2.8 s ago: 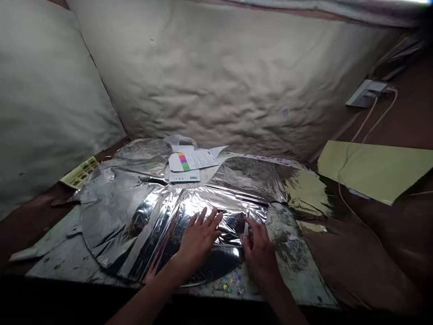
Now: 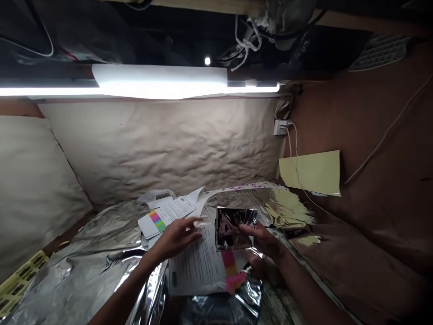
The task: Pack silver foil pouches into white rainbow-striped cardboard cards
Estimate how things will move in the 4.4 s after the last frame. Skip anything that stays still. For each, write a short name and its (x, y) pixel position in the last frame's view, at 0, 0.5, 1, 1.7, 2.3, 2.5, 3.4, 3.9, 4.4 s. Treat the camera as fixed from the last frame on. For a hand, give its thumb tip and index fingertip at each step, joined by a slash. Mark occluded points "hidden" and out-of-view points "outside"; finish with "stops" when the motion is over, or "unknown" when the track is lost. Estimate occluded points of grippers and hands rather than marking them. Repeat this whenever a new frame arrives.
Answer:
small folded silver foil pouch: (235, 228) (223, 245) (222, 241) (227, 223) (229, 225) (232, 228) hidden hidden hidden
white rainbow-striped cardboard card: (202, 264) (194, 236) (194, 235) (200, 238) (193, 229) (200, 234) (206, 281) (211, 301) outside
left hand: (200, 229)/(202, 217) (194, 223)/(201, 217) (198, 224)/(207, 214) (210, 260)/(210, 214) (205, 248)/(207, 210) (210, 255)/(214, 215) (214, 235)/(214, 218) (210, 253)/(209, 249) (200, 271)/(210, 269)
right hand: (241, 224)/(238, 224) (226, 247)/(218, 225) (227, 238)/(226, 235) (239, 222)/(236, 219) (235, 224)/(235, 222) (229, 231)/(227, 234) (226, 242)/(233, 208) (221, 254)/(216, 240) (222, 259)/(217, 267)

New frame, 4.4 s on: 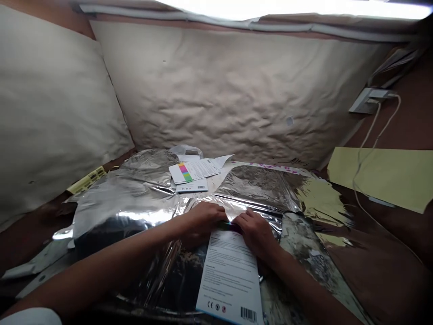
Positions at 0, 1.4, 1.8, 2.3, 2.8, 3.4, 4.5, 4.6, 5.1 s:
white rainbow-striped cardboard card: (230, 274) (230, 281) (229, 285) (226, 275) (232, 274) (223, 270) (210, 258) stops
left hand: (219, 223)/(228, 225) (222, 259)/(227, 239) unknown
right hand: (241, 222)/(235, 226) (238, 249)/(232, 236) (240, 253)/(234, 243) (237, 242)/(236, 225) (229, 235)/(227, 225) (235, 232)/(234, 232) (233, 225)/(228, 219) (234, 229)/(227, 220) (234, 237)/(223, 224)

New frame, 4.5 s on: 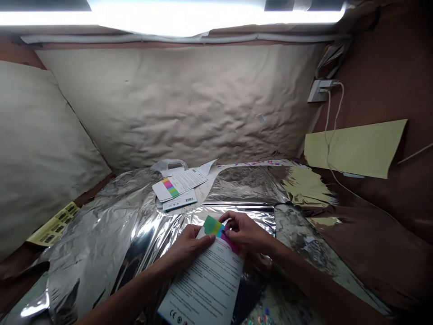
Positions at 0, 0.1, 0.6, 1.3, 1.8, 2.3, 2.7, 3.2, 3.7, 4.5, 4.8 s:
white rainbow-striped cardboard card: (206, 277) (205, 279) (202, 281) (210, 270) (210, 267) (210, 267) (208, 270) (209, 272) (202, 214) (212, 210) (224, 196)
large silver foil pouch: (139, 248) (139, 248) (139, 248) (139, 248) (139, 248) (139, 248) (139, 248) (139, 248) (139, 248) (150, 256) (148, 266)
left hand: (216, 237)/(218, 244) (217, 239)/(217, 246) (216, 242)/(213, 250) (209, 230)/(212, 235) (209, 233)/(214, 236) (209, 233)/(214, 236) (210, 234)/(213, 237) (212, 240)/(215, 242) (181, 191)/(186, 195) (120, 196)/(113, 192) (127, 216)/(138, 213)
right hand: (226, 234)/(220, 227) (227, 237)/(218, 229) (227, 246)/(214, 235) (223, 218)/(220, 223) (222, 225)/(220, 228) (220, 225)/(216, 232) (222, 233)/(219, 227) (221, 235)/(224, 236) (224, 224)/(209, 220) (224, 217)/(220, 214) (232, 207)/(230, 202)

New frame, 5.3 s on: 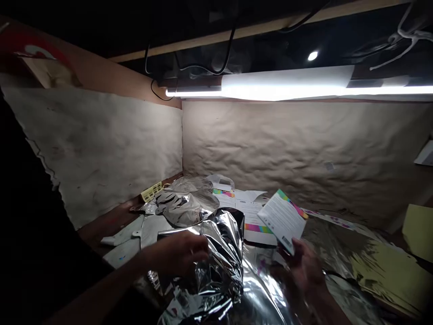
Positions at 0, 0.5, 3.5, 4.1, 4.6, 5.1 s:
white rainbow-striped cardboard card: (283, 218) (214, 277) (207, 183) stops
white rainbow-striped cardboard card: (252, 221) (252, 221) (232, 197) (227, 199) stops
large silver foil pouch: (215, 262) (225, 239) (239, 272) (220, 257) (226, 253) (231, 250)
large silver foil pouch: (382, 275) (382, 275) (382, 275) (382, 275) (382, 275) outside
left hand: (206, 257)/(204, 260) (189, 198)/(188, 196) (229, 216)/(232, 211) (214, 321)/(226, 270) unknown
right hand: (290, 238)/(290, 236) (242, 269)/(226, 270) (334, 270)/(338, 284) (278, 220)/(280, 210) outside outside

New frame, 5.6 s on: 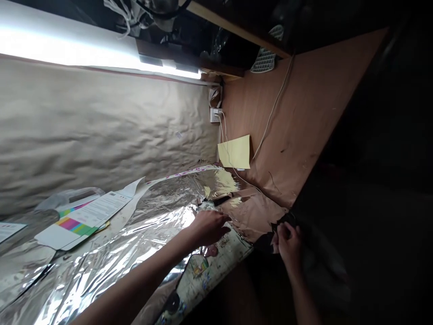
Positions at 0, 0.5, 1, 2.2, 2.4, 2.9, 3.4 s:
large silver foil pouch: (230, 194) (238, 202) (238, 204) (239, 208) (239, 204) (215, 198) (176, 224)
left hand: (227, 227)/(229, 222) (266, 242)/(259, 232) (256, 225)/(250, 232) (233, 207)/(231, 218) (234, 205)/(232, 201) unknown
right hand: (279, 226)/(281, 224) (282, 225)/(283, 229) (278, 224)/(274, 238) (257, 212)/(254, 211) (225, 217)/(225, 211) (261, 196)/(274, 195) (202, 204)/(200, 193)

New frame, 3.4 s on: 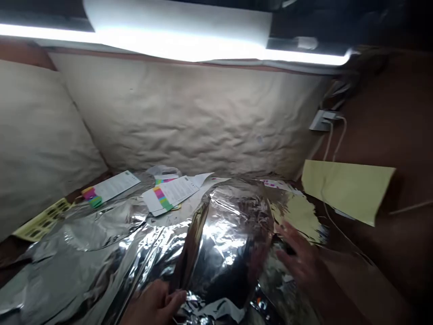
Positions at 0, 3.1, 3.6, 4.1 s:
large silver foil pouch: (233, 244) (210, 241) (230, 230) (252, 217)
left hand: (187, 289)/(166, 309) (180, 242)/(201, 256) (211, 231)/(221, 228) unknown
right hand: (279, 249)/(276, 227) (216, 287)/(197, 271) unknown

